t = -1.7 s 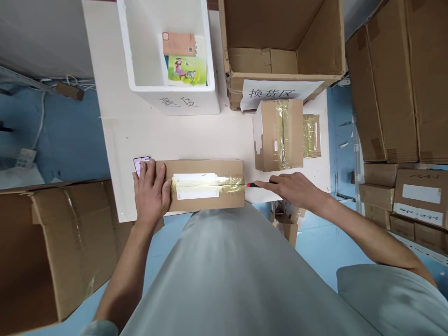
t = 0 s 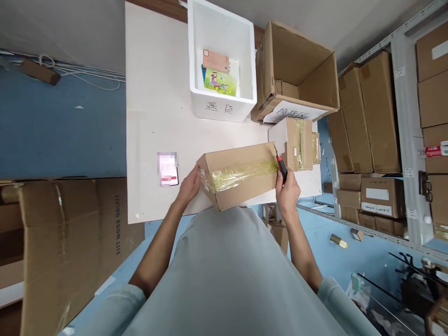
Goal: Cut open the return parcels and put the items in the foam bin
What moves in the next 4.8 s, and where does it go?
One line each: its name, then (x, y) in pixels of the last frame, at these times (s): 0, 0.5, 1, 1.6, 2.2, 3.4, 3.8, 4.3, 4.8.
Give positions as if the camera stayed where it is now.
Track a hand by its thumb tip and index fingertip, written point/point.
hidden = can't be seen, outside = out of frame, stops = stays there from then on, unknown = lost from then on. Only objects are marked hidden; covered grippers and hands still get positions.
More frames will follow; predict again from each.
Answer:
long taped cardboard parcel: (239, 175) (225, 181) (222, 180) (224, 182) (227, 181) (233, 179) (238, 178) (237, 177) (233, 179)
red and black utility knife: (281, 165) (259, 186) (202, 203) (199, 202) (198, 201) (281, 173) (278, 178) (279, 181) (273, 175)
left hand: (204, 171)/(199, 162) (201, 169)/(208, 158) (200, 171)/(205, 158) (200, 171)/(204, 159) (201, 173)/(203, 160) (207, 167)/(203, 158) (270, 175)/(269, 169) (263, 175)/(269, 167) (263, 177)/(271, 166)
right hand: (280, 173)/(280, 167) (254, 197)/(257, 183) (205, 217)/(205, 194) (204, 221)/(202, 194) (209, 231)/(201, 200) (279, 187)/(278, 174) (279, 186)/(273, 181) (283, 190)/(279, 174) (277, 194)/(274, 171)

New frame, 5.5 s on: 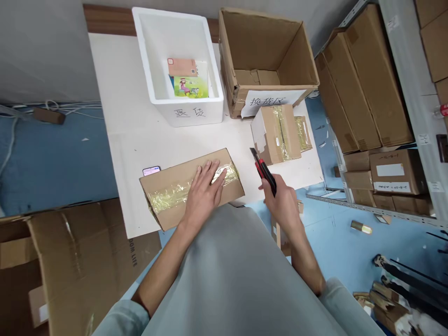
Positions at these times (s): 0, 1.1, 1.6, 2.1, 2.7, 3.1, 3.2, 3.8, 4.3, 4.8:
long taped cardboard parcel: (191, 189) (202, 186) (207, 179) (198, 181) (201, 179) (206, 176) (208, 175) (209, 175) (209, 175) (206, 172)
red and black utility knife: (264, 172) hidden (217, 175) (185, 187) (197, 182) (266, 163) (267, 162) (234, 170) (262, 163) (256, 166)
left hand: (221, 183)/(230, 169) (155, 202)/(156, 189) (173, 195)/(167, 180) (169, 195)/(168, 181) (169, 193)/(168, 180) (171, 188)/(167, 177) (172, 187)/(166, 176) (175, 185)/(164, 178) (176, 184)/(163, 178) (174, 182)/(160, 174)

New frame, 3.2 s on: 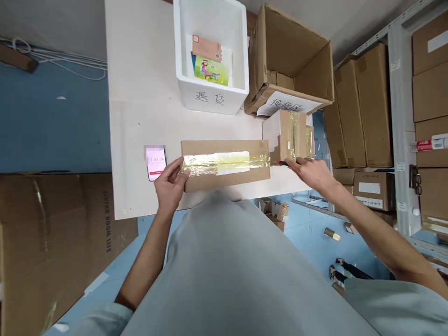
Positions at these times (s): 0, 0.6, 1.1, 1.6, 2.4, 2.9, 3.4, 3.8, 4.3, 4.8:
long taped cardboard parcel: (226, 164) (223, 165) (222, 165) (219, 161) (208, 167) (208, 160) (236, 161) (226, 156) (225, 162) (224, 166)
red and black utility knife: (282, 162) (251, 164) (276, 163) (265, 164) (260, 174) (263, 167) (268, 156) (232, 183) (209, 191) (203, 189)
left hand: (191, 170)/(183, 158) (193, 168)/(178, 159) (194, 168)/(177, 159) (192, 165)/(174, 155) (168, 166)/(158, 156) (160, 166)/(154, 155) (202, 179)/(204, 169) (196, 159)/(191, 134) (197, 158)/(197, 146) (195, 161)/(196, 147)
right hand: (293, 168)/(288, 162) (268, 168)/(253, 160) (295, 165)/(278, 160) (273, 168)/(266, 163) (259, 175)/(255, 172) unknown

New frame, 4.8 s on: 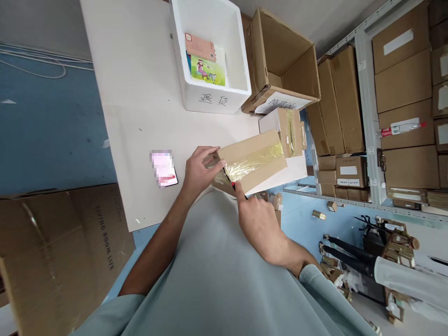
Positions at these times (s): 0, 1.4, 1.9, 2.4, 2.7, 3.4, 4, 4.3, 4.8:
long taped cardboard parcel: (249, 162) (249, 154) (263, 150) (258, 156) (254, 155) (257, 159) (249, 155) (247, 154) (245, 150)
red and black utility knife: (233, 185) (297, 143) (288, 144) (286, 155) (282, 144) (300, 141) (292, 145) stops
left hand: (224, 160)/(221, 147) (231, 160)/(213, 150) (282, 145)/(279, 139) (279, 151)/(278, 146) (279, 152)/(278, 146) (280, 155)/(280, 149) (205, 179)/(196, 172) (206, 176)/(204, 177) (206, 164)/(208, 167)
right hand: (241, 204)/(235, 178) (297, 148)/(299, 140) (291, 149)/(288, 138) (291, 161)/(285, 148) (289, 159)/(283, 143) (301, 152)/(301, 141) (276, 148)/(277, 134) (266, 151)/(268, 137) (275, 147)/(273, 138)

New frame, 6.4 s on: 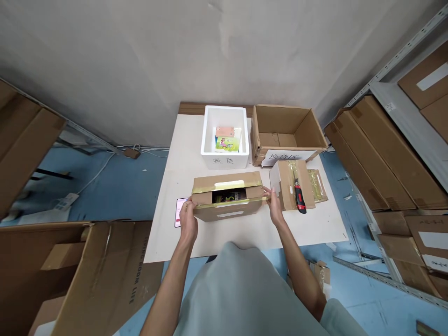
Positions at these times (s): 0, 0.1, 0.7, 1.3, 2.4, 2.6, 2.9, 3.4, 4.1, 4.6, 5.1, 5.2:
printed packet in white plastic wrap: (228, 197) (228, 197) (228, 197) (228, 197) (226, 201) (225, 203) (225, 203) (226, 202) (230, 205) (253, 184) (301, 207) (312, 212)
left hand: (195, 201)/(198, 198) (195, 203)/(197, 197) (211, 226)/(194, 209) (230, 215)/(235, 201) (224, 211)/(233, 202) (227, 207)/(234, 203) (227, 208)/(235, 201) (224, 210)/(233, 201) (226, 202)/(228, 200) (249, 191)/(240, 188) (288, 206)/(278, 210) (300, 214)/(291, 215)
right hand: (274, 188)/(259, 193) (272, 188)/(260, 193) (255, 173)/(256, 177) (232, 212)/(230, 199) (258, 224)/(260, 201) (259, 224)/(260, 201) (258, 225)/(259, 200) (258, 223)/(258, 201) (256, 224)/(257, 200) (259, 207)/(270, 184) (322, 224)/(317, 207) (338, 234)/(332, 218)

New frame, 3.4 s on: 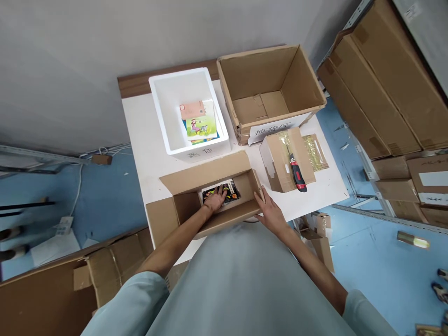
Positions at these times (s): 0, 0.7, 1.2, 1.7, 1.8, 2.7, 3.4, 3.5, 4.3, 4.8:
long taped cardboard parcel: (214, 198) (210, 198) (217, 214) (217, 214) (217, 214) (217, 214) (217, 214) (219, 209) (185, 192) (173, 184)
printed packet in white plastic wrap: (220, 195) (223, 201) (237, 199) (305, 211) (317, 208) (287, 209) (287, 217) (279, 221) stops
left hand: (220, 204)/(227, 191) (217, 200)/(220, 196) (234, 216)/(223, 203) (289, 222)/(276, 214) (303, 217)/(292, 211) (291, 208)/(283, 207) (225, 236)/(206, 219) (184, 231)/(147, 228) (117, 243)/(138, 233) (145, 258)/(132, 244)
right hand: (257, 214)/(252, 191) (256, 215)/(251, 191) (252, 223)/(261, 187) (332, 229)/(322, 202) (350, 231)/(340, 207) (295, 214)/(299, 204) (279, 214)/(274, 202) (268, 204)/(266, 205) (219, 195)/(225, 198) (251, 204)/(253, 196)

